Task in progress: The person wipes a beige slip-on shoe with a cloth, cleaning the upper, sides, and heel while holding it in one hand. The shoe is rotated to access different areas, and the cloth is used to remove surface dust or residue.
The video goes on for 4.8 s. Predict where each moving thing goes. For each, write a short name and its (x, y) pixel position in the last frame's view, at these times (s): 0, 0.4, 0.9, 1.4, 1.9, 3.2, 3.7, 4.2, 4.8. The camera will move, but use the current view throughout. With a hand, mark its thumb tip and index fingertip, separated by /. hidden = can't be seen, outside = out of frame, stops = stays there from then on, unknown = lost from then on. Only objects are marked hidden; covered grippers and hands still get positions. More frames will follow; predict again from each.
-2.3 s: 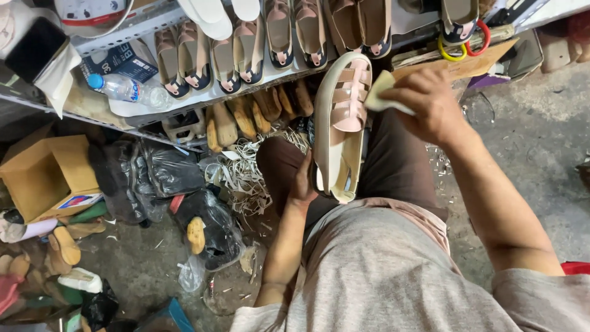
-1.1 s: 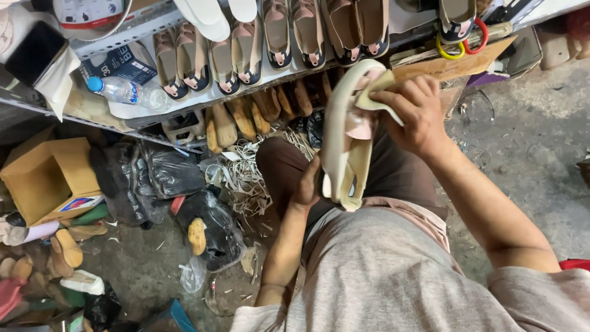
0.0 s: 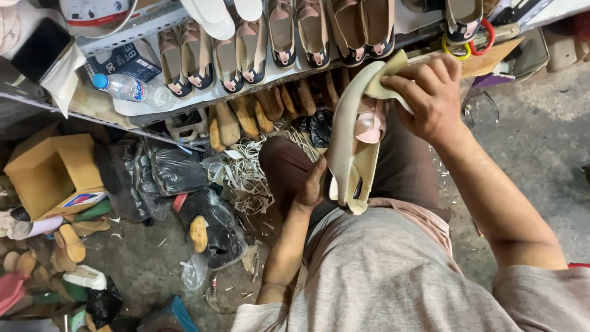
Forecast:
beige slip-on shoe with pink straps: (355, 136) (356, 141) (341, 125) (329, 108) (332, 107) (338, 102) (338, 103) (346, 108) (367, 128)
folded pale yellow cloth: (387, 79) (390, 69) (401, 71) (357, 109) (382, 67) (380, 85) (360, 116) (398, 76) (422, 61)
left hand: (324, 157)/(344, 144) (318, 162)/(335, 151) (312, 161)/(345, 159) (298, 159)/(339, 147) (309, 164)/(338, 148) (321, 161)/(342, 146) (315, 162)/(341, 144) (313, 153)/(349, 147) (331, 145)/(352, 132)
right hand: (387, 93)/(386, 77) (406, 75)/(393, 61) (395, 82)/(386, 73) (365, 114)/(362, 101) (386, 84)/(376, 71) (379, 102)/(376, 87) (370, 123)/(366, 106) (394, 90)/(391, 80) (417, 58)/(412, 54)

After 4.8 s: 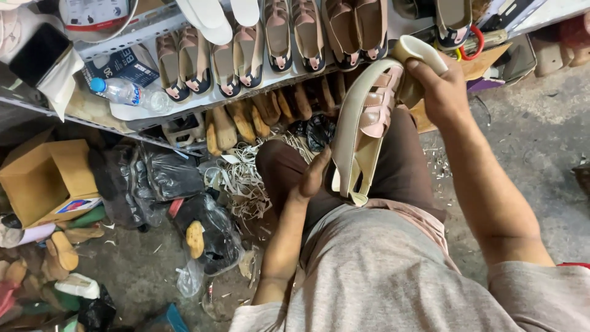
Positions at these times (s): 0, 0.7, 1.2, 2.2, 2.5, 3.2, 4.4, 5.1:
beige slip-on shoe with pink straps: (364, 131) (362, 137) (362, 137) (357, 120) (349, 117) (331, 98) (334, 95) (314, 90)
folded pale yellow cloth: (417, 65) (358, 124) (363, 108) (422, 46) (405, 41) (356, 93) (356, 116) (364, 116)
left hand: (329, 147)/(350, 135) (344, 151)/(356, 132) (347, 151)/(357, 134) (321, 142)/(348, 144) (318, 141)/(354, 131) (316, 122)/(337, 115) (319, 103)/(340, 93) (294, 96)/(310, 85)
right hand: (411, 62)/(407, 58) (362, 130)/(360, 119) (365, 123)/(362, 108) (427, 43)/(416, 32) (408, 36)/(400, 30) (366, 95)/(358, 86) (362, 129)/(350, 119) (362, 131)/(358, 118)

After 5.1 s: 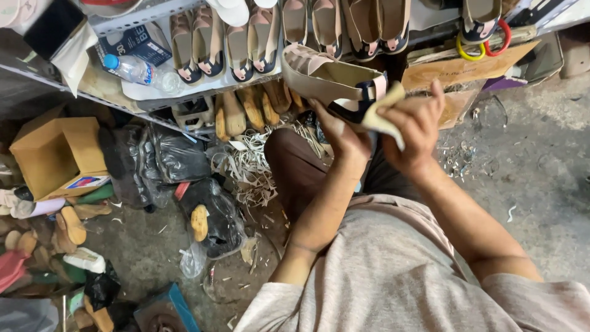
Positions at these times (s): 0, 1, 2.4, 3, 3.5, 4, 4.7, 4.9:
beige slip-on shoe with pink straps: (332, 83) (318, 71) (301, 82) (300, 81) (299, 84) (305, 84) (328, 86) (330, 80)
folded pale yellow cloth: (383, 113) (375, 126) (388, 94) (380, 95) (404, 99) (381, 87) (375, 83) (377, 82)
left hand: (312, 89)/(328, 78) (314, 95)/(298, 89) (303, 104)/(292, 102) (295, 91)/(288, 93) (277, 89)/(290, 92) (284, 100)/(294, 89) (303, 98)/(325, 75) (307, 95)/(333, 72)
right hand: (380, 129)/(376, 114) (374, 134)/(370, 124) (391, 104)/(386, 96) (380, 103)/(376, 99) (409, 101)/(404, 93) (385, 94)/(378, 86) (378, 93)/(371, 83) (380, 93)/(371, 87)

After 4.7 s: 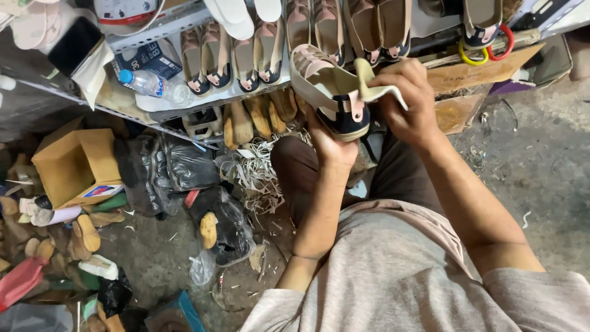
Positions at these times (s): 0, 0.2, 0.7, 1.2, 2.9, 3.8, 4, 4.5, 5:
beige slip-on shoe with pink straps: (329, 90) (331, 84) (342, 86) (347, 77) (358, 121) (373, 147) (375, 147) (381, 139) (369, 125)
folded pale yellow cloth: (374, 86) (375, 85) (390, 80) (353, 119) (361, 163) (436, 114) (436, 117) (440, 107) (436, 97)
left hand: (305, 102)/(327, 80) (309, 99)/(334, 76) (313, 92)/(356, 92) (318, 94)/(352, 94) (333, 134)/(360, 129) (336, 144)/(348, 150) (345, 146)/(359, 147) (349, 139)/(365, 134) (361, 148)/(361, 119)
right hand: (378, 95)/(370, 86) (379, 96)/(370, 90) (397, 91)/(385, 82) (364, 130)/(357, 116) (373, 171)/(360, 160) (433, 108)/(434, 112) (433, 108)/(436, 113) (435, 99)/(442, 104) (439, 91)/(444, 92)

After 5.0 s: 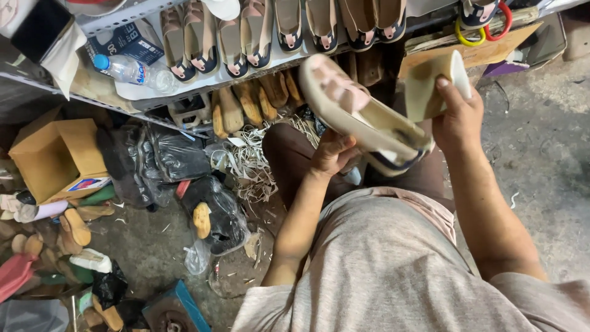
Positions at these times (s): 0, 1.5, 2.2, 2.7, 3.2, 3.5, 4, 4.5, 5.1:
beige slip-on shoe with pink straps: (364, 115) (335, 101) (330, 100) (326, 95) (321, 94) (324, 92) (331, 100) (334, 94) (326, 84)
folded pale yellow cloth: (433, 85) (404, 90) (429, 76) (399, 88) (421, 98) (380, 104) (416, 98) (389, 99) (366, 131)
left hand: (357, 139)/(356, 108) (365, 111)/(329, 98) (341, 111)/(321, 102) (327, 108)/(323, 103) (307, 104)/(313, 99) (308, 104)/(319, 97) (302, 107)/(325, 92) (307, 92)/(328, 82) (298, 88)/(329, 78)
right hand: (437, 78)/(442, 79) (404, 106)/(399, 93) (429, 80)/(425, 73) (402, 96)/(392, 90) (428, 102)/(422, 90) (391, 112)/(381, 101) (411, 100)/(406, 90) (394, 108)/(386, 96) (380, 136)/(367, 123)

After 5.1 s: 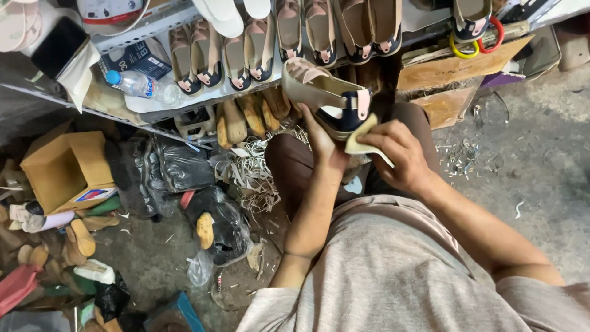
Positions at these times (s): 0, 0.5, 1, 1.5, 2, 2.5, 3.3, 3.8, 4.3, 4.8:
beige slip-on shoe with pink straps: (326, 96) (336, 96) (341, 94) (346, 93) (340, 89) (340, 90) (346, 99) (349, 116) (358, 124) (360, 133)
folded pale yellow cloth: (365, 140) (366, 136) (370, 127) (347, 117) (343, 141) (383, 101) (378, 99) (386, 112) (370, 149) (412, 100)
left hand: (300, 100)/(329, 90) (313, 95)/(340, 89) (316, 95)/(344, 97) (325, 105)/(350, 104) (314, 104)/(353, 108) (317, 107)/(353, 111) (331, 118)/(363, 121) (336, 129)/(365, 132) (342, 131)/(367, 133) (338, 136)/(359, 137)
right hand: (379, 145)/(366, 133) (375, 146)/(365, 132) (379, 140)/(365, 126) (356, 127)/(350, 115) (340, 158)/(341, 138) (387, 116)/(378, 106) (376, 123)/(369, 106) (390, 124)/(383, 109) (377, 152)/(369, 141) (409, 117)/(403, 105)

